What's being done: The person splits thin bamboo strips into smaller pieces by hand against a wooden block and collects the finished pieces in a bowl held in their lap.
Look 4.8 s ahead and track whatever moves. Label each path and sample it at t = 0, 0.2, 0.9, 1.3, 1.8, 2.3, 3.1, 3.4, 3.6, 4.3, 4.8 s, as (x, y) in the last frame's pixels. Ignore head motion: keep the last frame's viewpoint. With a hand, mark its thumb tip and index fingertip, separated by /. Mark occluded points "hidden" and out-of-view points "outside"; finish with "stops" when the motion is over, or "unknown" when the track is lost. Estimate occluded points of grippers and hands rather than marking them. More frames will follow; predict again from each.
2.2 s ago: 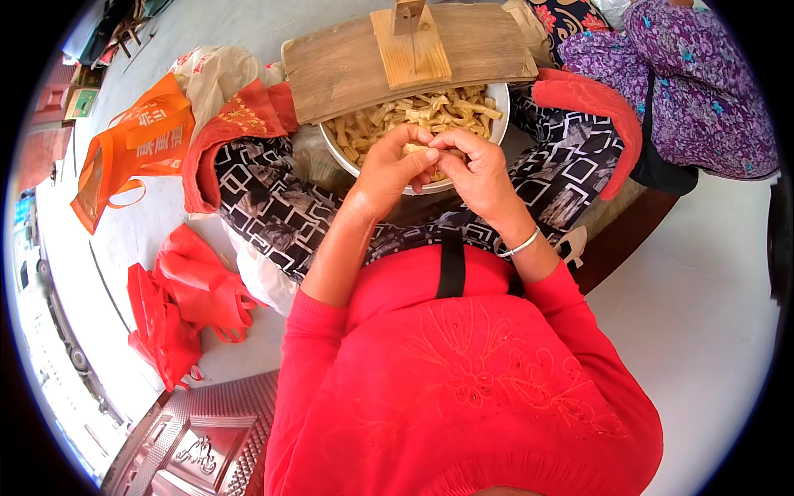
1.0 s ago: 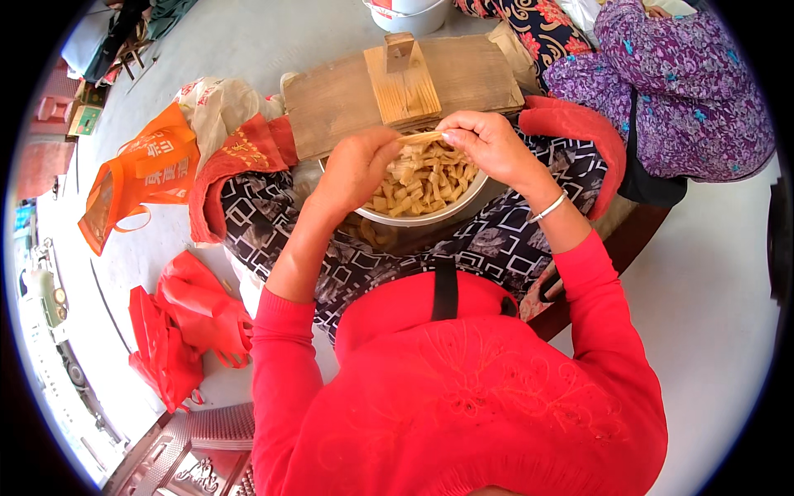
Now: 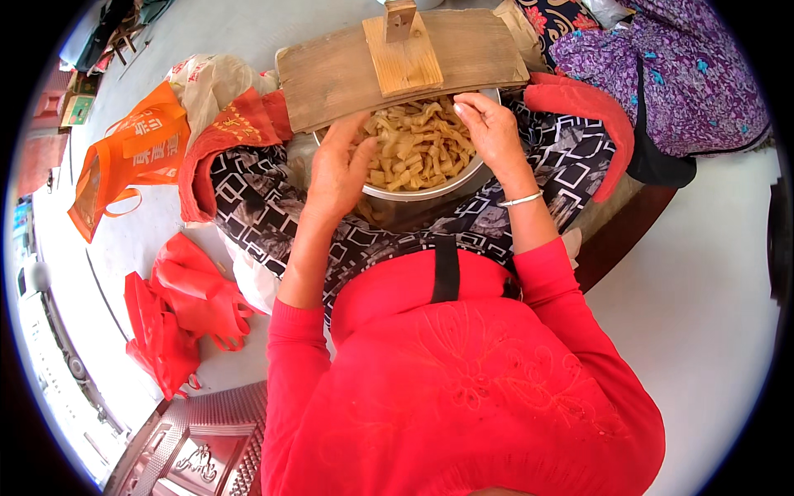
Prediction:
long pale yellow strip: hidden hidden hidden (405, 217) (412, 224) (426, 177) (378, 210) (326, 221) (325, 208) (460, 134) (448, 126)
left hand: (372, 141)/(367, 117) (340, 173)/(338, 170) (377, 203)/(372, 197) (405, 222)/(415, 218) (249, 266)/(246, 233) (367, 248)/(371, 204) (244, 229)/(242, 220) (453, 209)/(459, 180) (466, 181)/(456, 193) (438, 114)/(457, 126) (442, 142)/(448, 138)
right hand: (460, 107)/(460, 101) (463, 120)/(462, 116) (440, 140)/(440, 136) (413, 262)/(387, 198) (596, 196)/(602, 172) (561, 240)/(560, 235) (526, 211)/(541, 216) (483, 203)/(498, 204) (524, 139)/(527, 117) (451, 115)/(437, 108) (452, 119)/(463, 124)

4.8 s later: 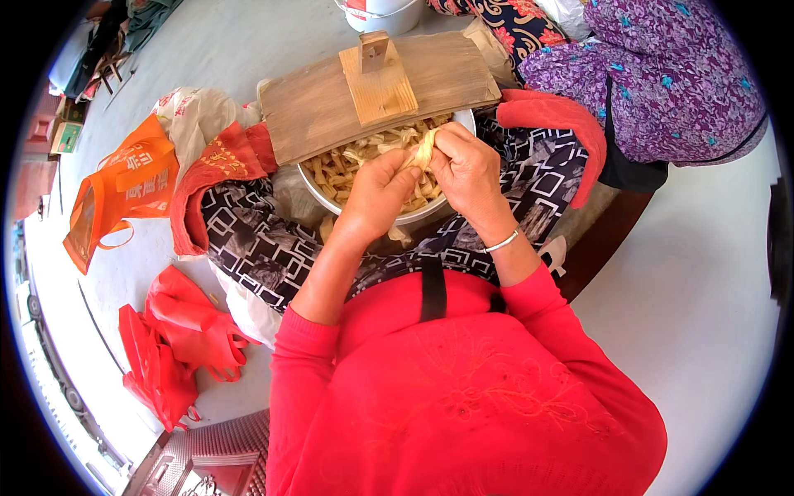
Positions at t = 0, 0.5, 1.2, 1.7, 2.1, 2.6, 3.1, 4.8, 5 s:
long pale yellow strip: (422, 153) (419, 168) (391, 170) (419, 163) (416, 172) (416, 156) (381, 96) (414, 213) (408, 203)
left hand: (417, 168)/(423, 164) (413, 179)/(418, 155) (371, 194)/(369, 183) (409, 173)/(407, 171) (414, 182)/(410, 188) (395, 155)/(395, 174) (360, 95)/(360, 99) (402, 218)/(405, 199) (415, 212)/(416, 190)
right hand: (426, 146)/(436, 149) (422, 163)/(408, 165) (443, 145)/(443, 116) (427, 166)/(411, 157) (435, 163)/(415, 157) (434, 144)/(426, 143) (409, 93)/(404, 90) (407, 211)/(401, 220) (402, 205)/(388, 197)

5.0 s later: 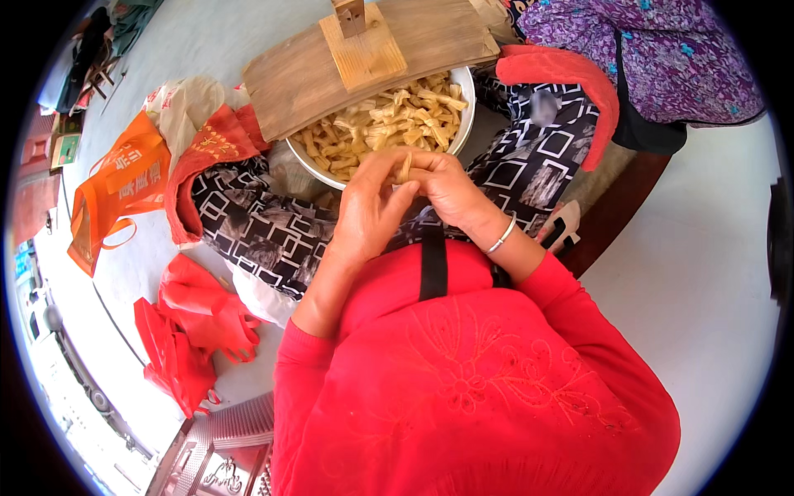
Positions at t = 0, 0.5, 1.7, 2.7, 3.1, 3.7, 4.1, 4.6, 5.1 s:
long pale yellow strip: (404, 170) (386, 160) (349, 75) (411, 133) (415, 136) (345, 154) (353, 129) (381, 119) (343, 116)
left hand: (412, 179)/(412, 155) (369, 174)/(366, 170) (333, 69)/(338, 74) (417, 154)/(420, 153) (396, 178)/(404, 167) (366, 144)/(378, 142) (379, 130)/(385, 120) (387, 140)/(394, 113) (376, 112)/(389, 135)
right hand: (400, 172)/(385, 165) (420, 140)/(415, 128) (399, 64)/(400, 60) (411, 136)/(409, 125) (401, 193)/(406, 172) (433, 133)/(434, 122) (434, 137)/(431, 127) (403, 137)/(412, 153) (392, 109)/(385, 97)

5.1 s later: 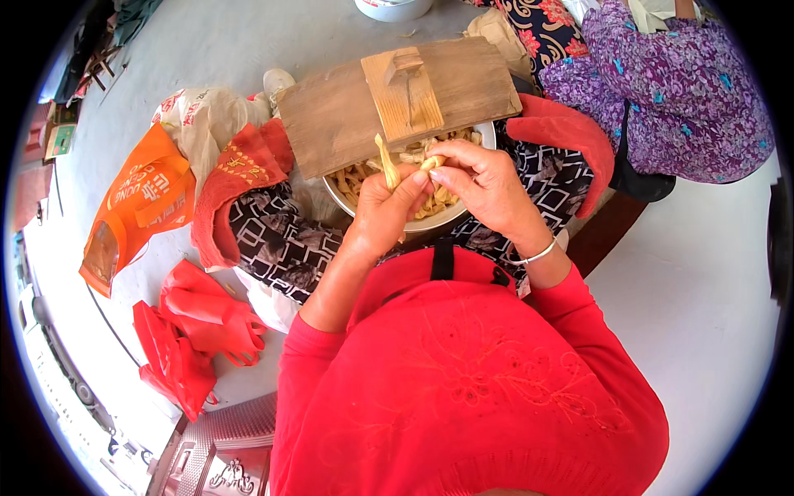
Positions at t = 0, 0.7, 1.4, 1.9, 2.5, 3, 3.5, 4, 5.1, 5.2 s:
long pale yellow strip: (392, 171) (435, 180) (434, 193) (398, 194) (417, 205) (442, 149) (445, 180) (437, 159) (408, 111) (403, 109)
left hand: (421, 171)/(429, 190) (417, 178)/(419, 206) (414, 193)/(410, 217) (419, 211)/(420, 220) (396, 151)/(392, 171) (445, 172)/(451, 166) (440, 190)/(440, 172) (425, 165)/(423, 170) (387, 108)/(390, 115) (386, 106)/(386, 114)
right hand: (438, 174)/(431, 159) (461, 186)/(443, 151) (456, 206)/(442, 181) (443, 210)/(432, 176) (435, 217)/(442, 229) (439, 145)/(432, 136) (442, 173)/(429, 178) (445, 165)/(443, 157) (441, 103)/(436, 100) (437, 103)/(433, 98)

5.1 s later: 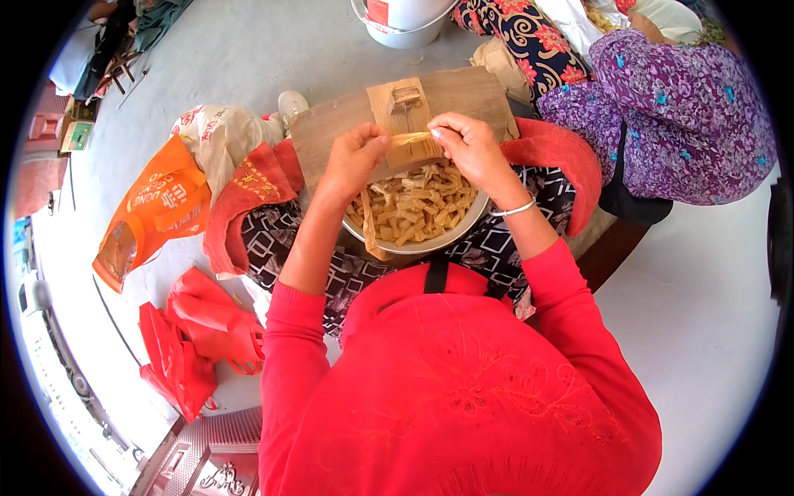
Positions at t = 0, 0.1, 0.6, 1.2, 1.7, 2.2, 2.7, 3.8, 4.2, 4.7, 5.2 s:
long pale yellow strip: (404, 139) (401, 136) (402, 250) (430, 166) (427, 199) (428, 185) (394, 209) (401, 139) (376, 249) (416, 247) (374, 207)
left hand: (386, 136)/(389, 142) (386, 134)/(386, 140) (421, 180)/(426, 189) (439, 184)/(445, 180) (414, 206)/(417, 195) (424, 190)/(415, 186) (391, 218)/(387, 215) (385, 138)/(384, 145) (409, 176)/(404, 181) (399, 200)/(414, 210) (383, 229)/(387, 222)
right hand: (435, 132)/(430, 128) (432, 131)/(428, 127) (415, 168)/(423, 171) (431, 166)/(422, 153) (423, 203)/(426, 211) (425, 194)/(422, 190) (451, 180)/(451, 156) (429, 132)/(427, 132) (421, 164)/(428, 159) (410, 244)/(392, 246) (384, 214)/(390, 208)

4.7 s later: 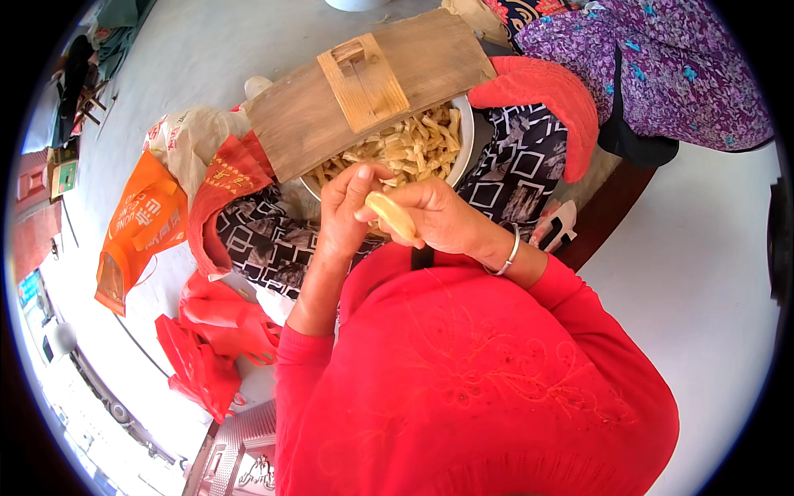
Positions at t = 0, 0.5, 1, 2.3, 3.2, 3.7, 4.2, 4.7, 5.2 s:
long pale yellow strip: (391, 216) (342, 177) (360, 189) (386, 156) (368, 98) (409, 164) (411, 147) (406, 141) (403, 155)
left hand: (365, 165)/(387, 174) (357, 199)/(361, 191) (353, 197)/(361, 181) (372, 182)/(372, 173) (355, 95)/(356, 95) (399, 135)/(408, 145) (378, 143)/(396, 136) (408, 167)/(413, 157) (402, 159)/(398, 144)
right hand: (381, 214)/(361, 219) (353, 184)/(359, 176) (354, 186)/(353, 205) (415, 136)/(411, 112) (392, 83)/(392, 86) (385, 118)/(391, 113) (402, 144)/(382, 145) (405, 139)/(406, 135) (402, 159)/(394, 156)

